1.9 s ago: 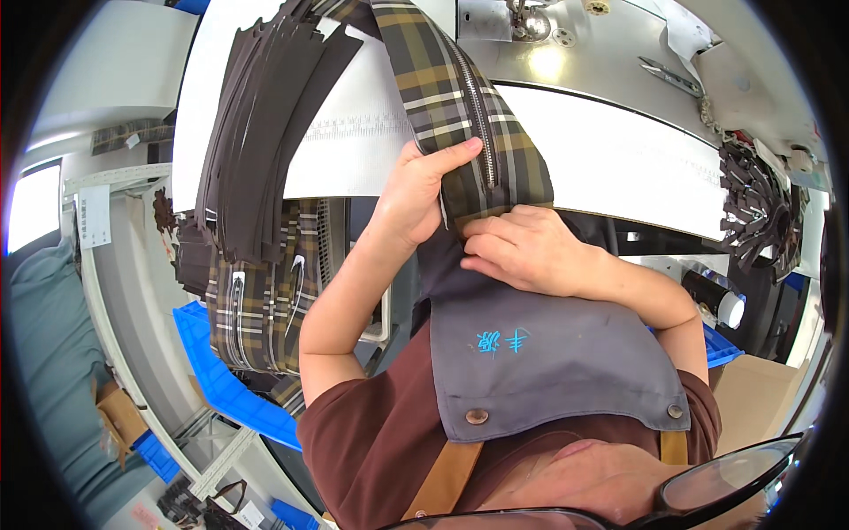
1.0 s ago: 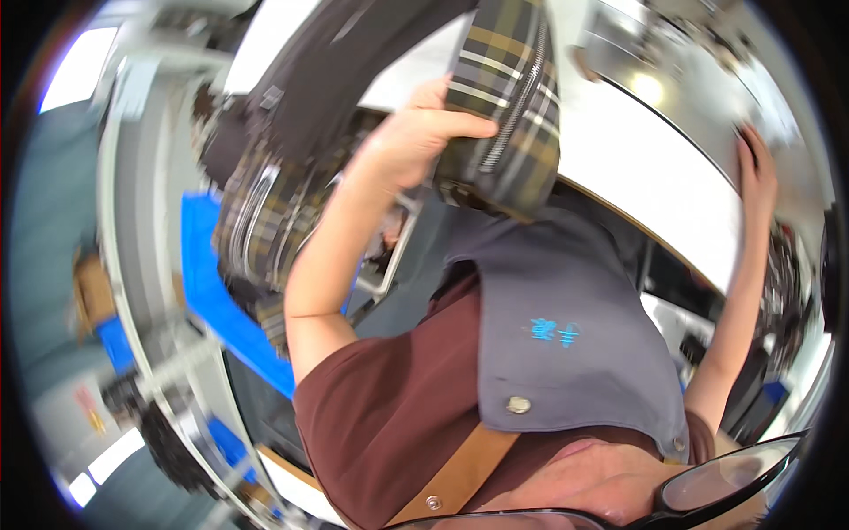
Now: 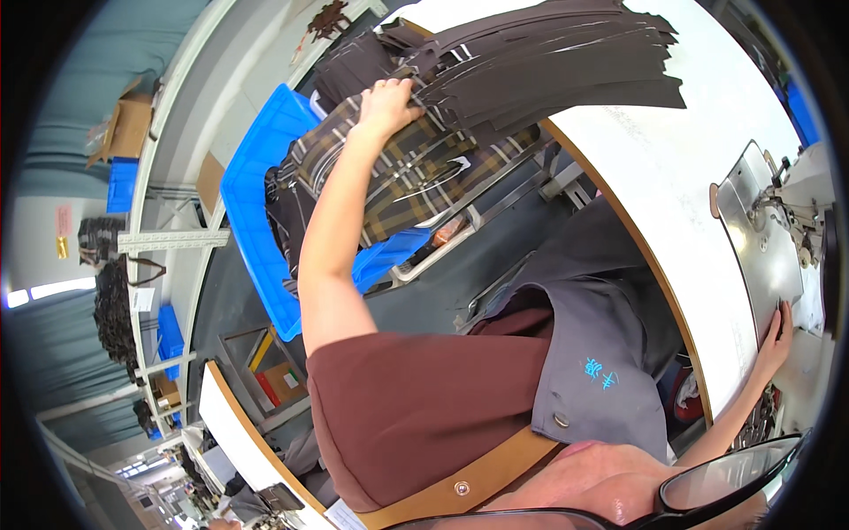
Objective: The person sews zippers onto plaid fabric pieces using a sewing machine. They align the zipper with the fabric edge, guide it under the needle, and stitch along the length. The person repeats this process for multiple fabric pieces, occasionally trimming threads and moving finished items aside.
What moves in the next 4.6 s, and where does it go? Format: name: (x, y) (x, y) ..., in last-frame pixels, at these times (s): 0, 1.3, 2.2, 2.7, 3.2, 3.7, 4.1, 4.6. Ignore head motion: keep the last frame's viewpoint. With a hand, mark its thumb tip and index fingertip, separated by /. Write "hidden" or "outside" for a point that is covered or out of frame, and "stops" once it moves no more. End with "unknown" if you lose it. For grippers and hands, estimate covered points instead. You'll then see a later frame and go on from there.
plaid fabric panel with zipper slot: (409, 170) (530, 165) (677, 194) (696, 209) (713, 256) (710, 259) (712, 261) (691, 249)
left hand: (414, 101)/(410, 82) (669, 181)/(679, 168) (710, 125)/(711, 112) (712, 148)/(722, 144) (723, 222)/(731, 216) (723, 229)/(736, 213) (721, 234)/(733, 218) (711, 211)/(726, 200)

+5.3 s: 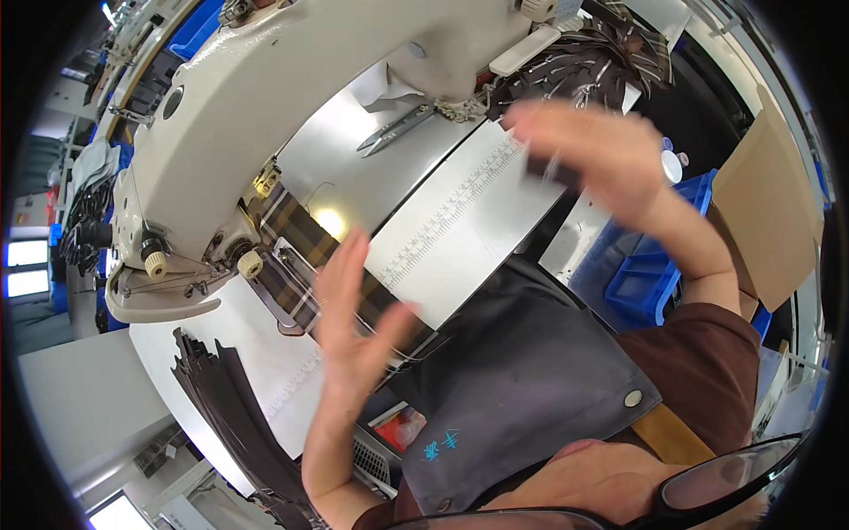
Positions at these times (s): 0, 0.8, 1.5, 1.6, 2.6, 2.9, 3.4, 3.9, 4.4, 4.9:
plaid fabric panel with zipper slot: (318, 262) (318, 262) (342, 302) (342, 302) (351, 301) (344, 292) (345, 284) (344, 295) (344, 302) (381, 288)
brown zipper with metal teeth: (554, 166) (347, 321) (350, 296) (350, 296) (359, 292) (356, 284) (365, 284) (358, 291) (353, 295) (352, 300)
dark brown fabric strip: hidden hidden hidden hidden hidden hidden (251, 426) (312, 399) (319, 368) (325, 346)
left hand: (406, 292)/(376, 247) (378, 351)/(398, 326) (300, 278)/(293, 267) (299, 278)/(293, 267) (302, 278)/(299, 257) (292, 325)/(287, 316) (222, 379)/(211, 384) (291, 405)/(285, 380) (283, 337)/(280, 310) (288, 309)/(285, 278)
right hand: (552, 150)/(519, 133) (334, 276)/(301, 285) (325, 256)/(308, 259) (325, 256)/(308, 259) (332, 246)/(306, 248) (325, 247)/(303, 246) (323, 241)/(303, 242) (324, 254)/(305, 246) (325, 259)/(301, 252) (324, 266)/(305, 254)

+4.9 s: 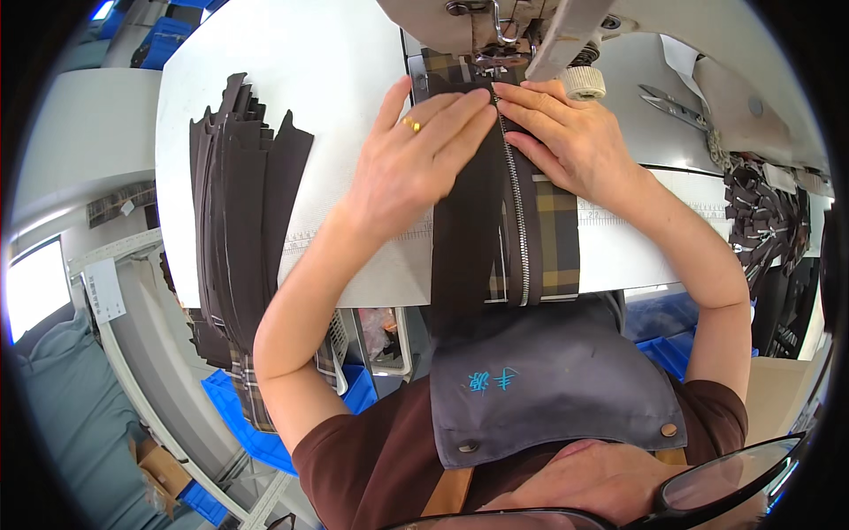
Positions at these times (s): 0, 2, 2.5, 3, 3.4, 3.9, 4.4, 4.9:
plaid fabric panel with zipper slot: (547, 205) (547, 172) (547, 177) (546, 176) (551, 177) (550, 177) (552, 180) (552, 187)
dark brown fabric strip: (464, 219) (473, 201) (468, 202) (468, 204) (473, 204) stops
left hand: (451, 144)/(484, 112) (460, 139)/(487, 98) (470, 142)/(482, 99) (472, 141)/(487, 96) (475, 141)/(495, 95) (474, 141)/(492, 97) (470, 136)/(496, 100) (463, 135)/(498, 103)

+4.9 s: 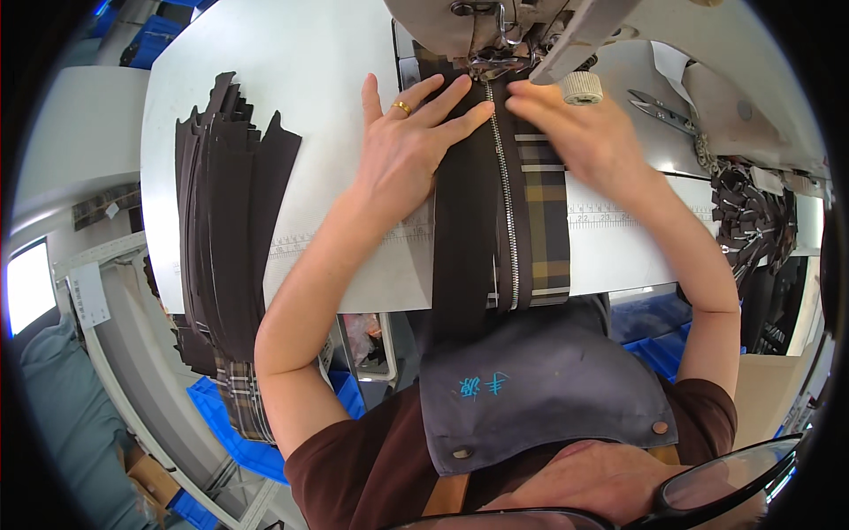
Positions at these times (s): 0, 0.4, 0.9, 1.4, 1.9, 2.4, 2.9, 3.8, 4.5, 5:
plaid fabric panel with zipper slot: (541, 192) (543, 187) (545, 200) (546, 200) (548, 202) (547, 211) (543, 215) (540, 194) (541, 169) (539, 153)
brown zipper with metal teeth: (507, 192) (508, 191) (513, 213) (520, 213) (522, 214) (513, 220) (505, 225) (502, 200) (502, 183) (500, 153)
dark brown fabric strip: (463, 212) (460, 207) (469, 216) (466, 217) (468, 217) (468, 221) (469, 222) (471, 218) (470, 196) (469, 173)
left hand: (452, 140)/(488, 108) (450, 128)/(482, 91) (472, 296)/(477, 261) (461, 291)/(482, 271) (460, 290)/(486, 272) (472, 304)/(484, 271) (470, 298)/(487, 270) (463, 157)/(474, 126) (475, 149)/(476, 108) (466, 145)/(473, 114)
right hand: (547, 122)/(528, 100) (532, 104)/(510, 77) (530, 299)/(508, 292) (530, 303)/(504, 291) (535, 305)/(514, 293) (524, 315)/(512, 311) (507, 320)/(504, 314) (521, 309)/(503, 289) (519, 298)/(506, 267) (522, 263)/(504, 225)

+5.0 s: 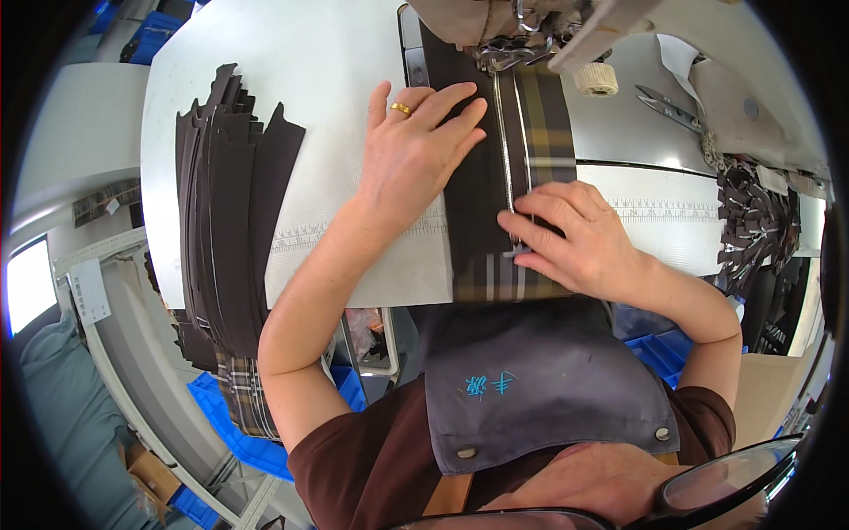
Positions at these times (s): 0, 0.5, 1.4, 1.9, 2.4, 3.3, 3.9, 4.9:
plaid fabric panel with zipper slot: (547, 146) (511, 212) (503, 163) (505, 165) (504, 164) (482, 162) (484, 141) (488, 149)
brown zipper with metal teeth: (507, 146) (503, 115) (498, 77) (501, 79) (500, 78) (494, 74) (494, 73) hidden
dark brown fabric strip: (475, 166) (474, 139) (447, 54) (448, 47) (448, 48) hidden hidden (446, 56)
left hand: (472, 138)/(479, 106) (476, 135)/(480, 101) (468, 105)/(484, 86) (479, 100)/(487, 83) (480, 102)/(489, 86) (473, 82)/(469, 72) (468, 76)/(469, 70) (460, 96)/(479, 85)
right hand: (528, 258)/(511, 218) (521, 189)/(503, 152) (546, 114)/(535, 89) (522, 66)/(510, 73) (525, 61)/(511, 72) (511, 191)/(503, 153) (523, 184)/(507, 169) (526, 127)/(504, 105)

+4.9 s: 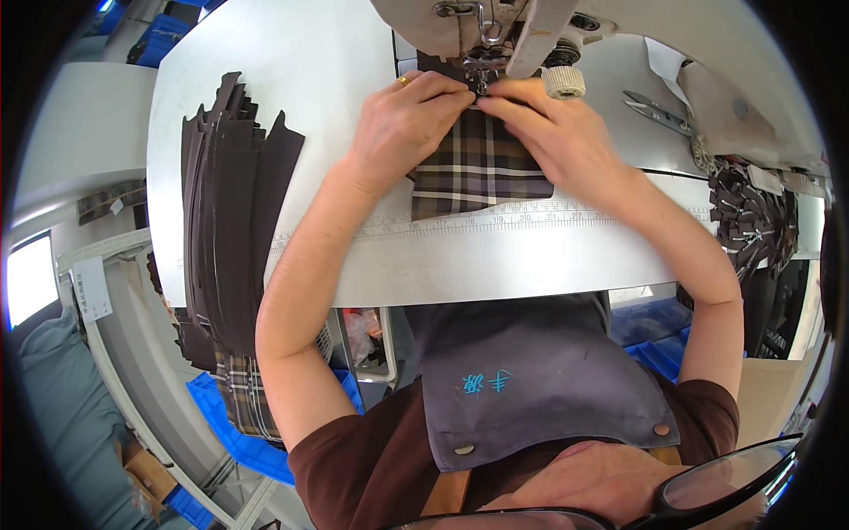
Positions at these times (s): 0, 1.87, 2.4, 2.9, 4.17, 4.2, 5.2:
plaid fabric panel with zipper slot: (478, 156) (483, 137) (483, 136) (482, 133) (365, 58) (366, 63) (420, 154)
brown zipper with metal teeth: hidden hidden hidden hidden (284, 102) (280, 124) (461, 221)
dark brown fabric strip: (438, 66) hidden hidden hidden (296, 137) (298, 156) (495, 229)
left hand: (452, 106)/(469, 94) (434, 92)/(463, 85) (433, 90)/(461, 83) (435, 91)/(459, 85) (214, 153)/(218, 128) (201, 200)/(214, 170) (495, 283)/(486, 194)

